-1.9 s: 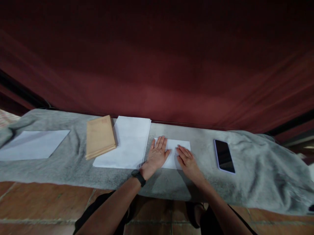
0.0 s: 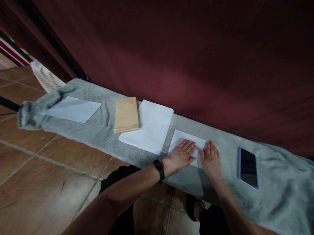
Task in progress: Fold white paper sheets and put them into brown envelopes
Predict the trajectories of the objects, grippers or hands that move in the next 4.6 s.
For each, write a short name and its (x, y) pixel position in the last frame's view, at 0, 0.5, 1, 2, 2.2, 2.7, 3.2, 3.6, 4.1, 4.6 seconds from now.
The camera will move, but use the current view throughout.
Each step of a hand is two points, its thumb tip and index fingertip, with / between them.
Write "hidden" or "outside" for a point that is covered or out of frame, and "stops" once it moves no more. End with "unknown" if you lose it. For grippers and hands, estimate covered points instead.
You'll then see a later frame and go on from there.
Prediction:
folded white paper sheet: (190, 149) (190, 149) (190, 149) (189, 151) (190, 148) (208, 130) (201, 135) (204, 131) (193, 146) (190, 147)
left hand: (194, 159)/(197, 148) (194, 158)/(197, 148) (194, 156)/(194, 145) (183, 135)/(184, 136) (186, 132)/(186, 134) (191, 129)/(190, 131) (186, 134)/(186, 134) (185, 133)/(187, 136) (176, 153)/(182, 156) (192, 157)/(195, 147)
right hand: (201, 152)/(208, 143) (203, 152)/(211, 143) (197, 149)/(200, 139) (202, 145)/(202, 138) (208, 144)/(205, 141) (228, 142)/(227, 141) (223, 145)/(220, 145) (232, 146)/(229, 147) (219, 158)/(212, 158) (194, 149)/(191, 140)

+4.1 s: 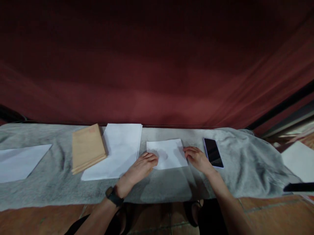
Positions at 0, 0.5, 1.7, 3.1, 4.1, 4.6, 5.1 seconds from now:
left hand: (151, 167)/(157, 168) (167, 165)/(168, 154) (168, 170)/(168, 157) (166, 160)/(162, 148) (169, 161)/(167, 149) stops
right hand: (189, 155)/(185, 158) (167, 157)/(163, 149) (176, 153)/(179, 144) (179, 150)/(179, 144) (179, 150)/(178, 145) (170, 157)/(166, 149) (174, 157)/(174, 147)

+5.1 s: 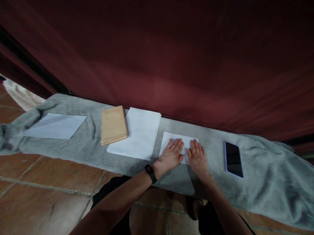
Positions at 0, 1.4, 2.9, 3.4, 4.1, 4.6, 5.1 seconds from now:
left hand: (184, 156)/(184, 144) (179, 149)/(180, 139) (175, 154)/(173, 142) (173, 151)/(171, 140) (175, 145)/(175, 135) (171, 145)/(168, 135) (171, 149)/(171, 137)
right hand: (189, 152)/(191, 142) (183, 152)/(183, 142) (187, 157)/(192, 146) (192, 154)/(196, 145) (183, 147)/(185, 138) (190, 149)/(195, 141) (191, 153)/(197, 143)

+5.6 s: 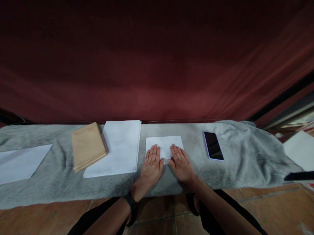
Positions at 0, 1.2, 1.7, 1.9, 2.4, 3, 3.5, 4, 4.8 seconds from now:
folded white paper sheet: (165, 150) (165, 150) (165, 150) (165, 150) (165, 150) (165, 150) (165, 150) (165, 151) (168, 144)
left hand: (161, 160)/(159, 148) (164, 166)/(166, 155) (163, 159)/(165, 148) (163, 153)/(165, 142) (160, 149)/(158, 139) (154, 150)/(149, 141) (150, 144)/(148, 137) (152, 145)/(150, 139) (156, 141)/(156, 141)
right hand: (169, 161)/(171, 148) (174, 159)/(174, 147) (168, 158)/(166, 147) (167, 152)/(165, 143) (168, 148)/(170, 139) (177, 149)/(181, 140) (175, 153)/(177, 143) (161, 169)/(160, 154) (180, 139)/(176, 137)

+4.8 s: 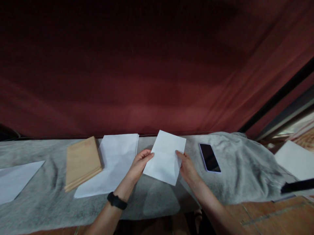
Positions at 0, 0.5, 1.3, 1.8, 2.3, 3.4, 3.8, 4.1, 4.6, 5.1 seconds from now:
folded white paper sheet: (165, 157) (158, 168) (161, 165) stops
left hand: (154, 154)/(154, 155) (151, 156)/(152, 154) (166, 173)/(166, 162) (161, 171)/(163, 159) (158, 171)/(158, 161) (159, 177)/(161, 166) (158, 177)/(161, 166) (158, 175)/(161, 164) (158, 165)/(157, 155) (156, 164)/(153, 153)
right hand: (177, 152)/(173, 150) (176, 163)/(176, 162) (177, 163)/(175, 160) (163, 165)/(162, 156) unknown

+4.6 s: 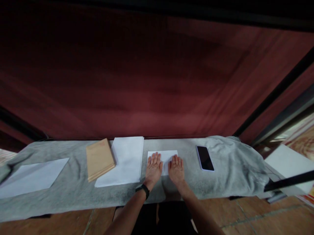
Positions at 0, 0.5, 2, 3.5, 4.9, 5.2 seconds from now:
folded white paper sheet: (163, 163) (163, 163) (163, 163) (163, 163) (164, 164) (166, 153)
left hand: (161, 163)/(160, 155) (159, 162)/(157, 154) (165, 165)/(164, 157) (163, 175)/(164, 165) (160, 177)/(157, 166) (156, 175)/(152, 163)
right hand: (170, 163)/(171, 156) (169, 161)/(171, 153) (172, 175)/(173, 165) (180, 162)/(180, 161) (179, 162)/(178, 162) (180, 153)/(178, 153)

